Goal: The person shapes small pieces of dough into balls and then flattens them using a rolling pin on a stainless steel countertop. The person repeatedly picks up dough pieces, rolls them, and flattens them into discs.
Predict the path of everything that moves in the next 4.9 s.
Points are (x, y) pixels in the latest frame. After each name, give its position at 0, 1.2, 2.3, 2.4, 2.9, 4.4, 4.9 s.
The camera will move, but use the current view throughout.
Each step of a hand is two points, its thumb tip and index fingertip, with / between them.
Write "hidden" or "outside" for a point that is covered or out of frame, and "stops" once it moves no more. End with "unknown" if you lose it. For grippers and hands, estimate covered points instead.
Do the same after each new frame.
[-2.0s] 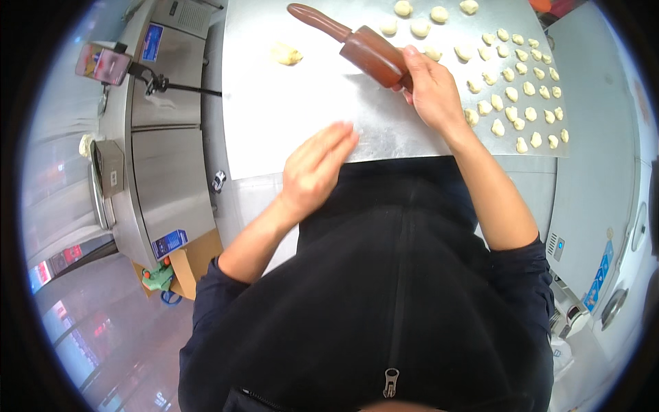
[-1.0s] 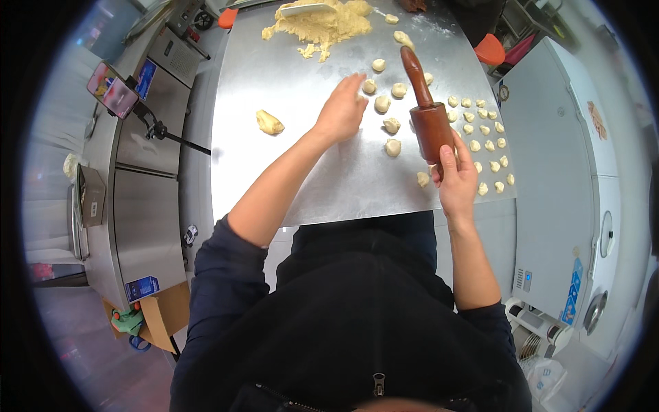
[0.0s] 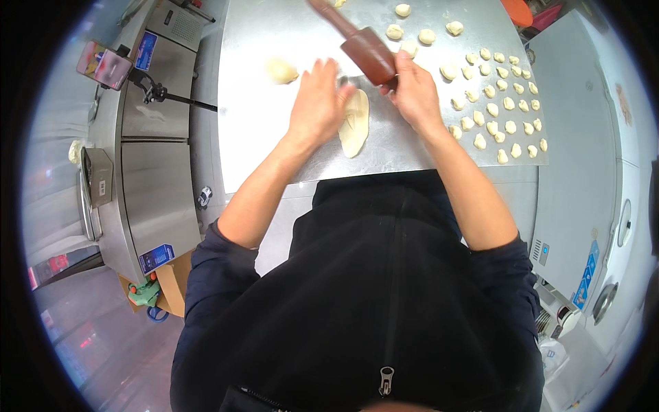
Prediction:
brown wooden rolling pin: (370, 56) (333, 68) (369, 108) (383, 104) (471, 87) (411, 74) (352, 75)
small dough piece: (354, 122) (345, 120) (341, 137) (342, 137) outside outside hidden
left hand: (342, 91)/(332, 67) (320, 98)/(300, 68) (328, 147)/(321, 118) (331, 146)/(326, 123) (397, 42)/(398, 24) (377, 146)/(374, 113) (338, 113)/(307, 65)
right hand: (402, 55)/(379, 72) (357, 57)/(354, 70) (379, 131)/(389, 102) (394, 124)/(403, 100) (481, 105)/(484, 90) (446, 75)/(415, 75) (371, 88)/(375, 73)

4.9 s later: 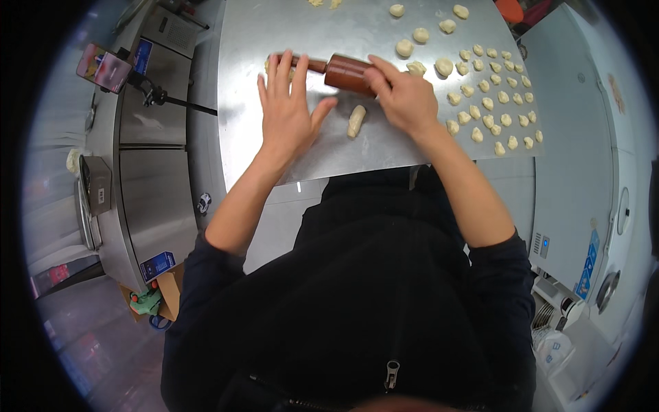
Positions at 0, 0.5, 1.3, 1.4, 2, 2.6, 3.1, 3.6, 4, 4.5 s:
brown wooden rolling pin: (350, 74) (390, 63) (373, 46) (369, 77) (408, 103) (424, 101) (352, 135) (474, 95) (456, 92) (358, 163)
small dough piece: (356, 121) (394, 75) (357, 118) (358, 118) (358, 133) hidden hidden (377, 113) outside outside
small dough piece: (419, 95) (419, 95) (419, 95) (419, 95) (419, 95) (419, 95) (419, 95) (419, 95) (414, 102) (364, 130)
left hand: (337, 112)/(306, 65) (365, 94)/(357, 63) (336, 127)/(321, 109) (323, 115)/(305, 90) (328, 97)/(319, 77) (369, 170)/(367, 135) (342, 153)/(315, 109) (381, 113)/(370, 93) (398, 115)/(406, 98) (355, 165)/(331, 114)
right hand: (370, 86)/(372, 72) (419, 67)/(399, 71) (389, 53)/(394, 40) (388, 67)/(386, 69) (432, 108)/(421, 98) (453, 101)/(431, 97) (365, 154)/(367, 115) (483, 109)/(484, 94) (465, 107)/(468, 91) (358, 158)/(342, 121)

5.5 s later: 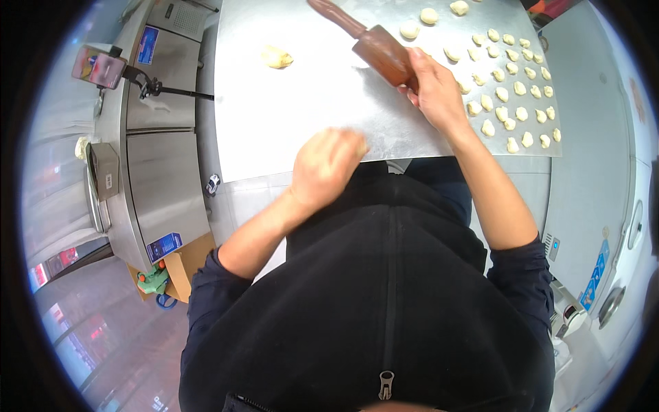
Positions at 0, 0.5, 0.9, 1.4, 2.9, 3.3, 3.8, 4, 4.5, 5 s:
brown wooden rolling pin: (384, 56) (346, 90) (402, 32) (377, 60) (389, 55) (360, 67) (419, 44) (415, 67) (361, 131) (406, 32)
small dough piece: (362, 147) (349, 117) (353, 110) hidden outside stops
small dough piece: (409, 31) (409, 31) (409, 31) (409, 31) (409, 31) (366, 109) (367, 124) (365, 117) (359, 94) (366, 112)
left hand: (351, 151)/(351, 130) (338, 106)/(317, 60) (375, 77)/(357, 55) (339, 149)/(345, 134) (359, 69)/(339, 34) (343, 73)/(324, 44) (396, 90)/(378, 55) (367, 154)/(369, 135) (345, 157)/(324, 99) (384, 82)/(368, 62)
right hand: (413, 55)/(396, 60) (357, 89)/(357, 77) (436, 34)/(410, 53) (406, 61)/(397, 63) (409, 63)/(411, 49) (376, 59)/(375, 63) (455, 52)/(424, 66) (445, 69)/(421, 83) (357, 132)/(351, 91) (442, 32)/(416, 49)

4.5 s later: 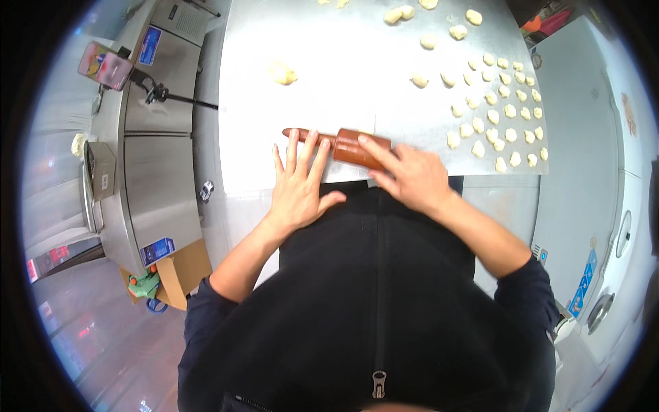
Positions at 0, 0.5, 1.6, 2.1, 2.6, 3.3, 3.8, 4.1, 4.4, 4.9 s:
brown wooden rolling pin: (360, 149) (408, 57) (366, 116) (440, 100) (477, 92) (359, 132) (417, 58) (392, 75) (347, 121) (378, 51)
small dough piece: (360, 115) (365, 130) (351, 139) (353, 144) (362, 32) stops
small dough piece: (419, 80) (419, 80) (419, 80) hidden hidden (365, 149) (367, 147) (356, 136) (356, 133) (356, 128)
left hand: (343, 173)/(326, 117) (383, 101)/(368, 82) (305, 137)/(287, 112) (354, 153)/(345, 139) (414, 89)/(424, 71) (357, 133)/(339, 92) (394, 111)/(376, 78) (347, 157)/(340, 128) (345, 153)/(315, 99) (357, 103)/(343, 85)
right hand: (358, 151)/(354, 113) (441, 60)/(416, 73) (373, 151)/(381, 105) (441, 124)/(458, 96) (476, 114)/(492, 93) (373, 124)/(379, 112) (452, 64)/(422, 78) (418, 77)/(402, 85) (353, 138)/(350, 106) (411, 48)/(388, 64)

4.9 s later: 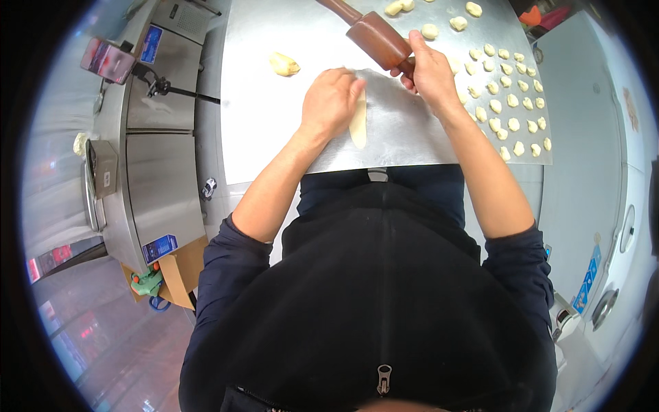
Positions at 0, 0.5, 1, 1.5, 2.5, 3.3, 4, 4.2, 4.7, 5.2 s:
brown wooden rolling pin: (379, 41) (379, 69) (402, 96) (473, 92) (361, 109) (417, 75) (392, 52) (406, 51) (383, 70) (420, 97)
small dough piece: (393, 8) (393, 8) (393, 8) (407, 5) (397, 20) stops
small dough piece: (358, 118) (357, 122) (355, 125) (362, 85) (376, 14) stops
small dough piece: (407, 4) (407, 4) (407, 4) (396, 41) (368, 135) (366, 123) (365, 113) (363, 122) (360, 127) (356, 133)
left hand: (359, 94)/(344, 76) (346, 153)/(357, 133) (349, 133)/(342, 108) (391, 3)/outside (354, 114)/(341, 78) (362, 164)/(363, 142) (366, 93)/(359, 67) (380, 93)/(365, 77) (347, 154)/(353, 132) (351, 139)/(345, 121)
right hand: (411, 37)/(389, 54) (406, 63)/(390, 71) (408, 114)/(418, 88) (478, 111)/(487, 93) (369, 104)/(372, 84) (447, 76)/(422, 84) (416, 47)/(399, 59) (437, 50)/(413, 67) (404, 81)/(403, 71) (429, 112)/(436, 91)

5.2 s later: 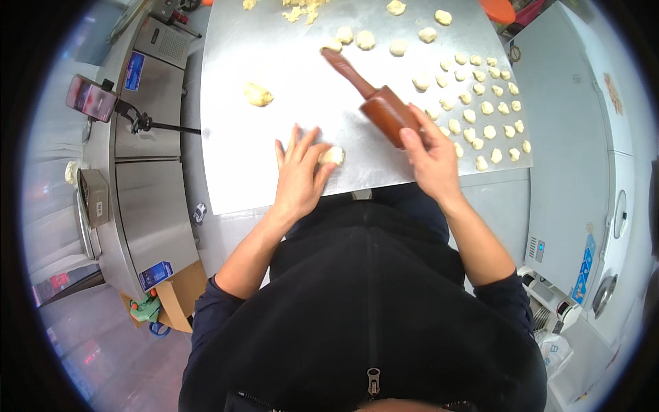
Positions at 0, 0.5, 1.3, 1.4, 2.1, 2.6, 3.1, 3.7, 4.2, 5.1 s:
brown wooden rolling pin: (391, 116) (454, 104) (340, 127) (346, 74) (392, 89) (335, 168) (386, 67) (386, 81) (395, 82) (407, 80)
small dough piece: (333, 157) outside hidden hidden hidden hidden hidden hidden hidden hidden
small dough piece: (397, 46) (380, 85) (352, 149) (351, 121) (354, 163) (345, 140) (344, 142) (344, 135) (343, 137) hidden
left hand: (328, 163)/(321, 146) (396, 52)/(406, 37) (329, 131)/(316, 94) (327, 85)/(313, 56) (348, 165)/(347, 142) (337, 177)/(309, 120) (370, 105)/(355, 91) (350, 103)/(343, 68) (355, 108)/(336, 68) (344, 176)/(348, 147)
right hand: (401, 132)/(407, 109) (463, 119)/(468, 101) (347, 129)/(344, 111) (362, 69)/(359, 77) (423, 83)/(397, 98) (333, 160)/(337, 129) (420, 64)/(395, 81) (417, 77)/(394, 94) (424, 82)/(401, 95) (435, 84)/(412, 93)

